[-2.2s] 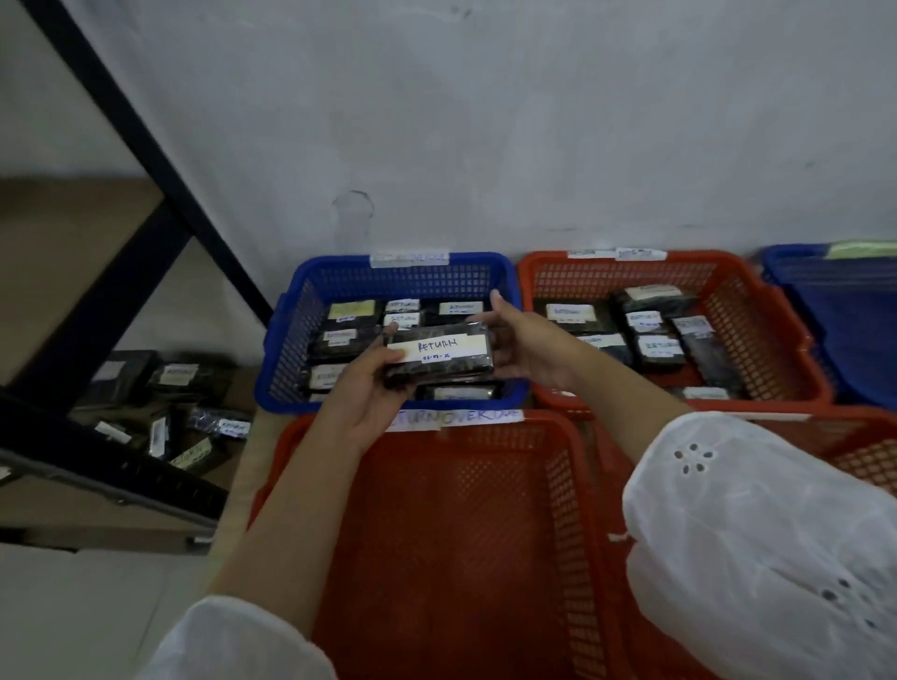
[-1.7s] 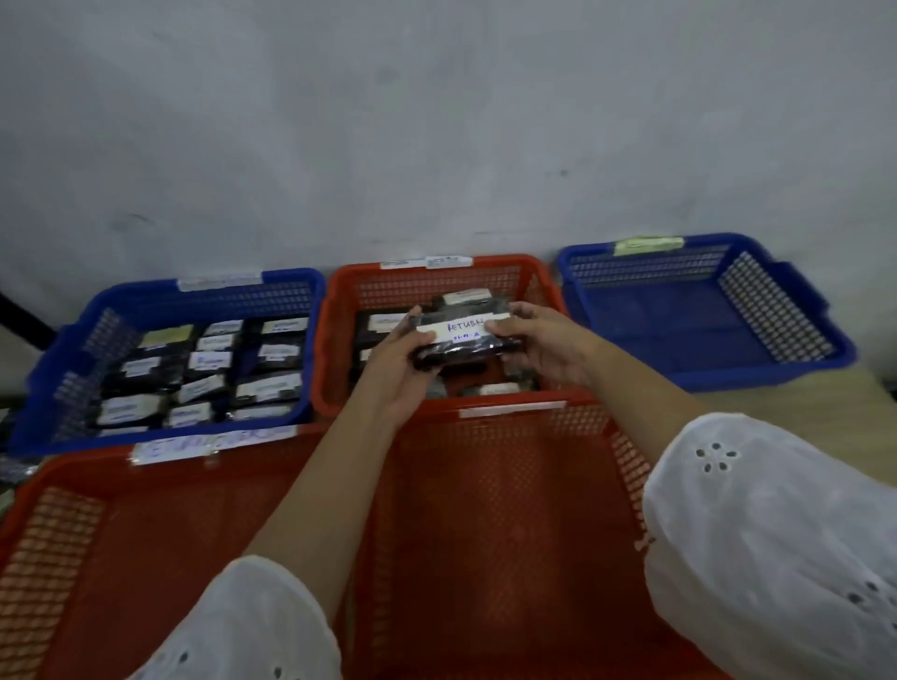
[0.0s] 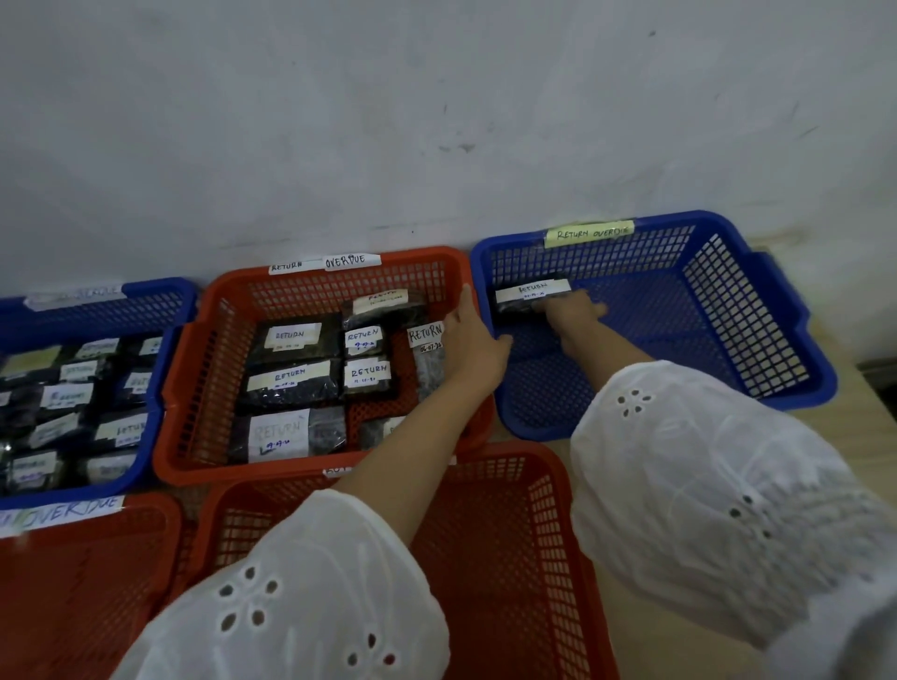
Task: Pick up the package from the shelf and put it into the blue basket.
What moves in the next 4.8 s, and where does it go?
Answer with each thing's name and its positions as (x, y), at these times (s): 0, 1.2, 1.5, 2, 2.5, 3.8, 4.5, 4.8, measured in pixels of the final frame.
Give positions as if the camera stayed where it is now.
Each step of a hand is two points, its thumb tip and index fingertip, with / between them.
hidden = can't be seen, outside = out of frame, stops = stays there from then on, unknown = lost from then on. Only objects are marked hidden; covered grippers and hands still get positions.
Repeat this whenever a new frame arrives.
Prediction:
left hand: (507, 334)/(461, 281) outside outside outside outside outside outside outside
right hand: (535, 304)/(581, 301) outside/(63, 438) outside outside outside outside outside outside

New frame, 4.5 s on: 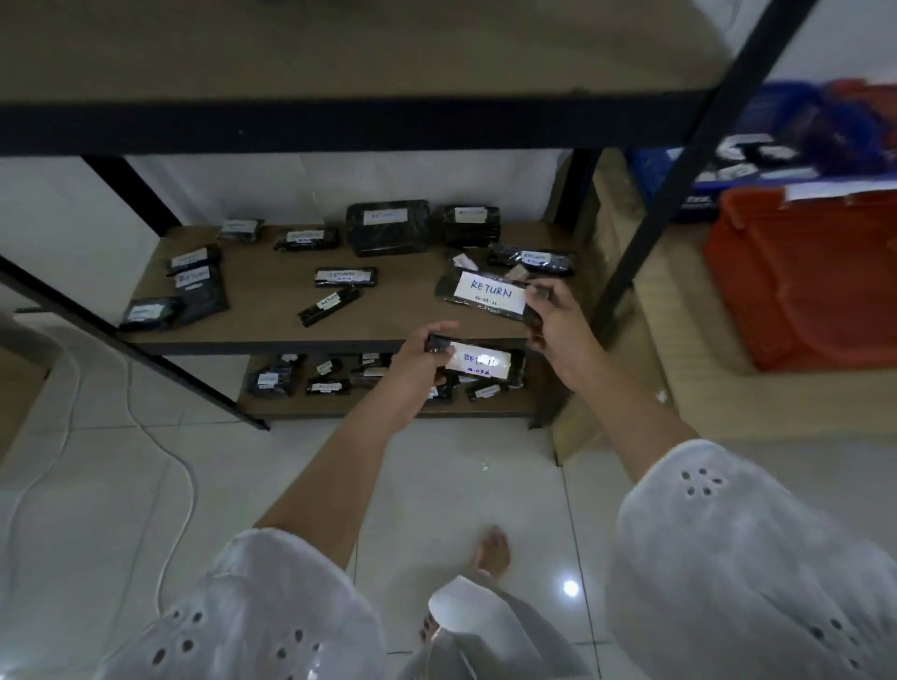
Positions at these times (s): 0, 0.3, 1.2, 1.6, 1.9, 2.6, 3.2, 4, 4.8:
flat black package with wide white label: (489, 294) (645, 293) outside outside outside outside stops
small black RETURN-labelled package: (474, 359) (606, 382) outside outside outside outside outside outside outside
left hand: (451, 352)/(463, 328) (555, 370)/(580, 343) outside outside outside outside outside outside outside
right hand: (526, 289)/(522, 288) (704, 278)/(702, 291) outside outside outside outside outside outside outside

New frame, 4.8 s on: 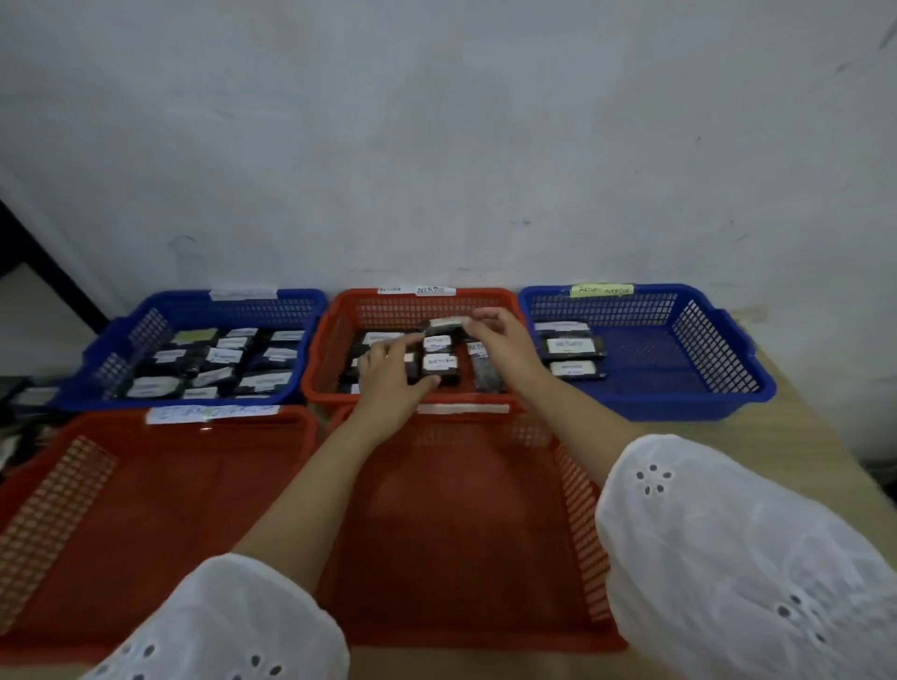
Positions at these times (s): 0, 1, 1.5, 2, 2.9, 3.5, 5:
left hand: (436, 372)/(419, 331) outside outside outside outside outside outside
right hand: (462, 322)/(468, 317) outside outside outside outside outside outside

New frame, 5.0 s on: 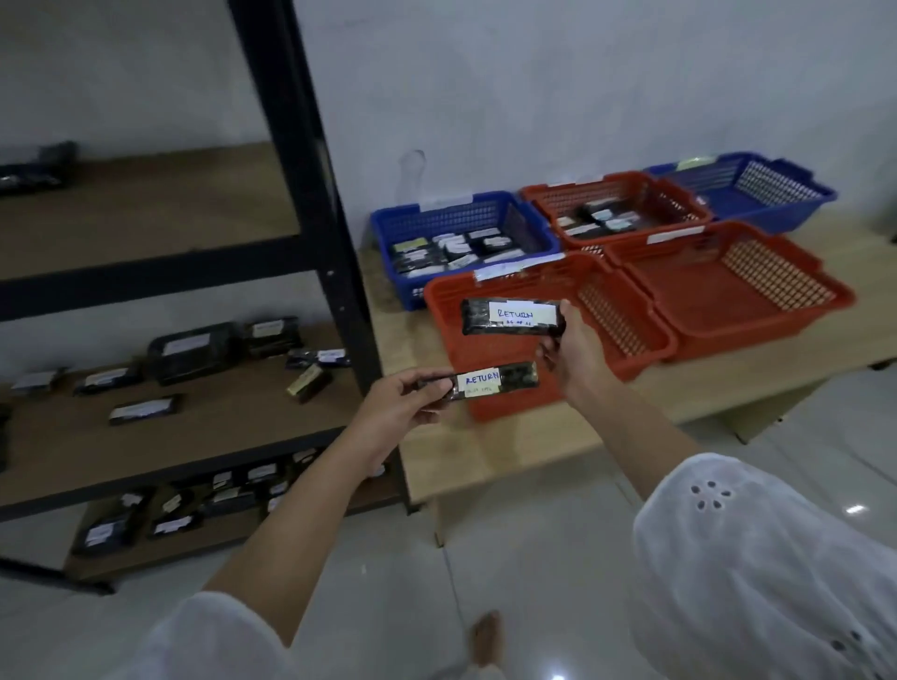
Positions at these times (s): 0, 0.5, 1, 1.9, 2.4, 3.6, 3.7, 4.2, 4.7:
narrow black package with white label: (513, 317) (670, 221) (770, 177) (730, 214) hidden (706, 226) (706, 225) (721, 216) (721, 216)
slim black package with yellowish label: (484, 381) (641, 275) (740, 222) (711, 208) (714, 219) (712, 238) (712, 238) hidden hidden
left hand: (446, 388)/(455, 375) (625, 263)/(632, 253) (744, 208)/(745, 203) (724, 188)/(723, 184) (731, 192)/(726, 191) (699, 204)/(673, 186) (700, 203)/(670, 189) (697, 187)/(668, 165) (688, 213)/(665, 167)
right hand: (562, 303)/(543, 319) (707, 211)/(686, 222) (797, 167)/(785, 179) (732, 200)/(734, 204) (728, 208)/(738, 210) (724, 236)/(724, 230) (724, 236)/(722, 229) (723, 172)/(724, 175) (701, 183)/(697, 184)

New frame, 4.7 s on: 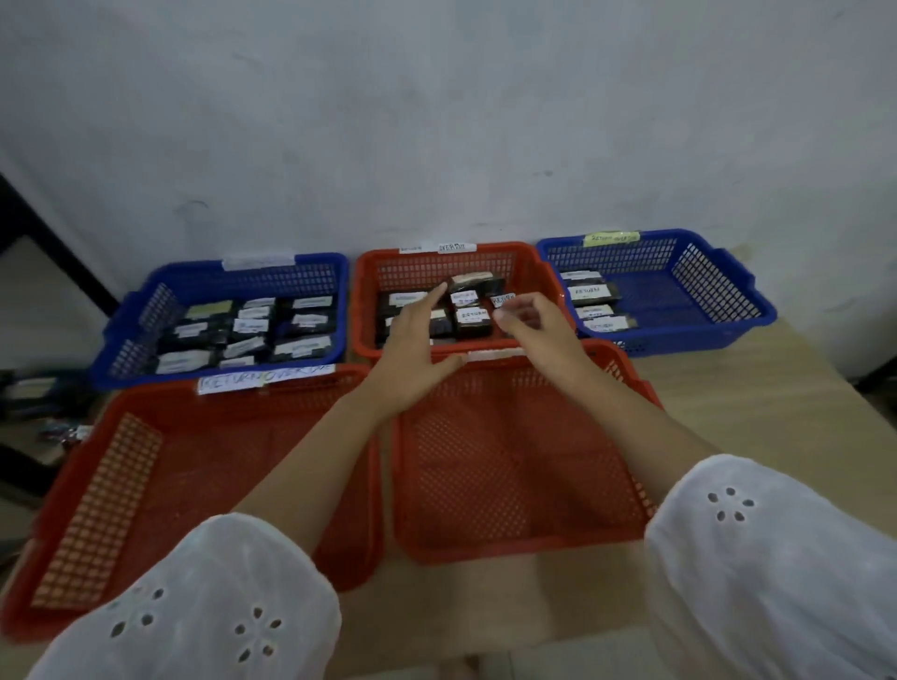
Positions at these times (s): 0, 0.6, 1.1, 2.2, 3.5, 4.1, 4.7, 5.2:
long shiny black package: hidden (88, 441) (88, 441) (101, 429) outside outside outside outside
left hand: (466, 352)/(441, 279) (131, 577)/(109, 471) outside outside outside outside outside outside
right hand: (494, 309)/(500, 306) (153, 499)/(182, 470) outside (98, 429)/(128, 409) outside outside outside outside

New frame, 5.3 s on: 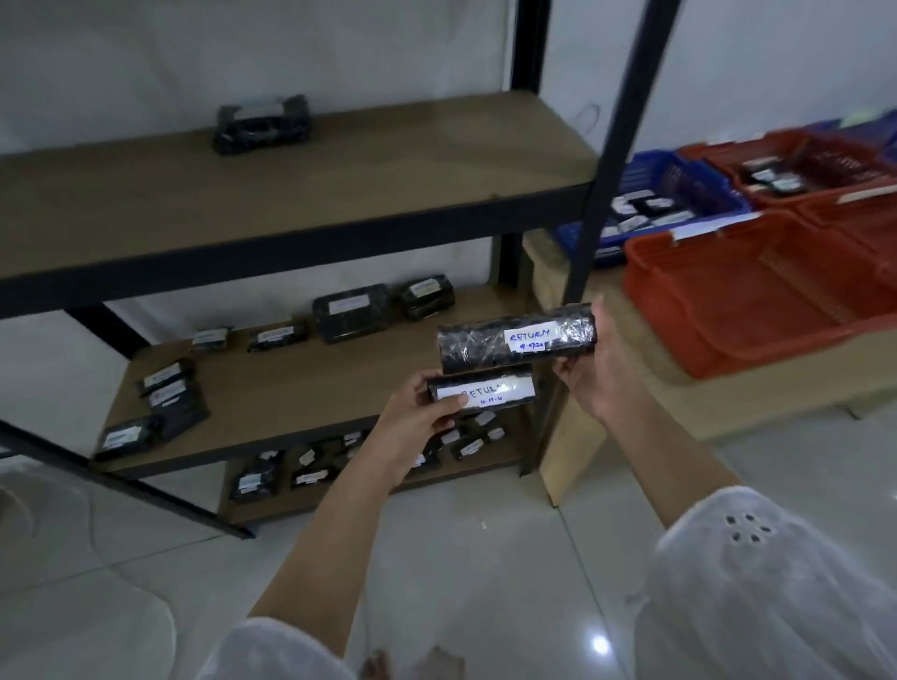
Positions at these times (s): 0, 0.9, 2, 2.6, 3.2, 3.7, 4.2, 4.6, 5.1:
long shiny black package: (517, 338) outside outside outside outside outside outside outside outside
black package with long white label: (482, 391) (846, 233) outside outside outside stops
left hand: (467, 400)/(454, 375) (858, 226)/(849, 206) outside outside outside stops
right hand: (588, 294)/(562, 314) outside outside outside outside outside outside outside outside

